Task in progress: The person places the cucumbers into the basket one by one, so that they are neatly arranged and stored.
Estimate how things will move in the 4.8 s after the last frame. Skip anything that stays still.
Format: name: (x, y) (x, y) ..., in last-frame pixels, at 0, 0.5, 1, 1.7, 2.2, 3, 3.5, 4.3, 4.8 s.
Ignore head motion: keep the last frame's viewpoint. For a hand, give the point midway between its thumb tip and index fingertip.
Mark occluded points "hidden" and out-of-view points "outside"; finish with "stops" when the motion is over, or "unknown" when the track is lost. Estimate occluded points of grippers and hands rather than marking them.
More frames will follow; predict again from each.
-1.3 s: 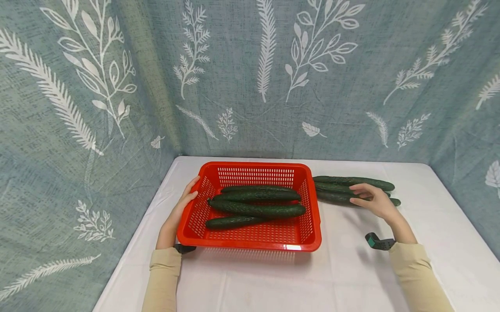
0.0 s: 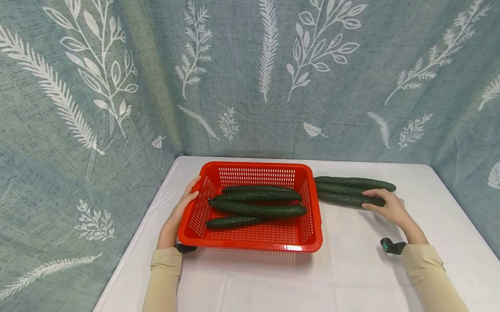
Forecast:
dark green cucumber: (359, 201) (359, 202) (360, 202) (360, 203) (362, 204) (369, 197) (376, 191) (372, 182) (356, 183)
right hand: (350, 197) (349, 200) (349, 201) (351, 202) (353, 202) (360, 195) (361, 190) (348, 184) (336, 184)

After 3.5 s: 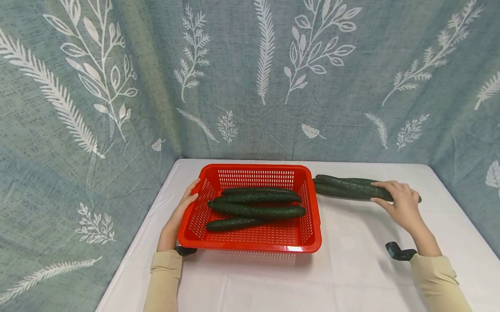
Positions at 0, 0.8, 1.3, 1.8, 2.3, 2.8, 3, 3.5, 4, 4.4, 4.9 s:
dark green cucumber: (367, 190) (355, 184) (341, 183) (327, 184) (311, 187) (295, 193) (288, 195) (273, 203) (263, 209) (258, 216) (259, 221)
right hand: (359, 191) (346, 185) (334, 184) (321, 185) (307, 187) (291, 193) (285, 196) (271, 203) (260, 209) (255, 217) (255, 219)

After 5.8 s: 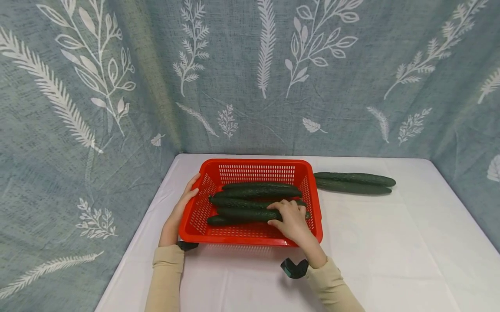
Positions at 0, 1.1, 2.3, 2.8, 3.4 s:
dark green cucumber: (262, 215) (257, 225) stops
right hand: (257, 213) (259, 209) (276, 198) (293, 188) (310, 183)

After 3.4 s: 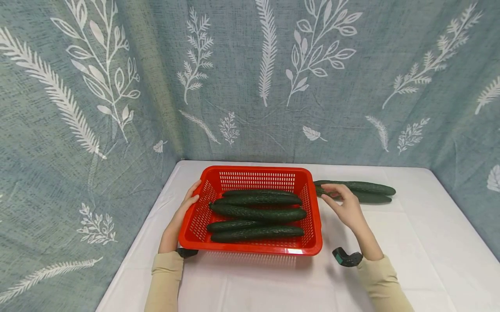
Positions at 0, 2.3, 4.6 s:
right hand: (310, 190) (342, 182) (347, 184)

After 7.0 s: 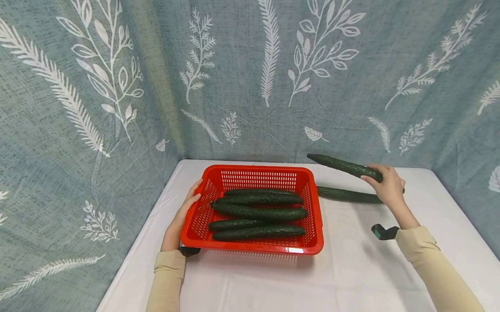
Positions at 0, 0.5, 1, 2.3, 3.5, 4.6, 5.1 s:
dark green cucumber: (356, 170) (350, 172) (343, 173) (315, 186) (292, 202) (271, 213) (260, 216)
right hand: (351, 170) (346, 172) (340, 174) (314, 186) (291, 200) (271, 211) (263, 214)

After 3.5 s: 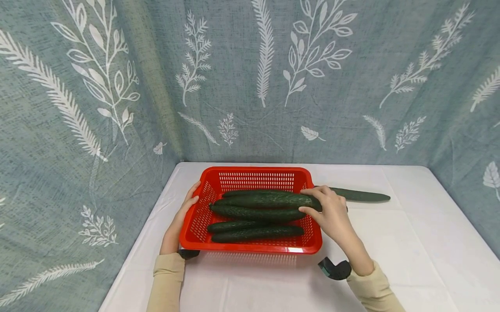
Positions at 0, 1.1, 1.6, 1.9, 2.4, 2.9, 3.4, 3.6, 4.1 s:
dark green cucumber: (290, 201) (270, 213) (259, 216) (257, 220) (257, 226) (256, 229) (257, 234) (256, 237) (256, 239)
right hand: (289, 200) (269, 211) (261, 214) (259, 217) (259, 223) stops

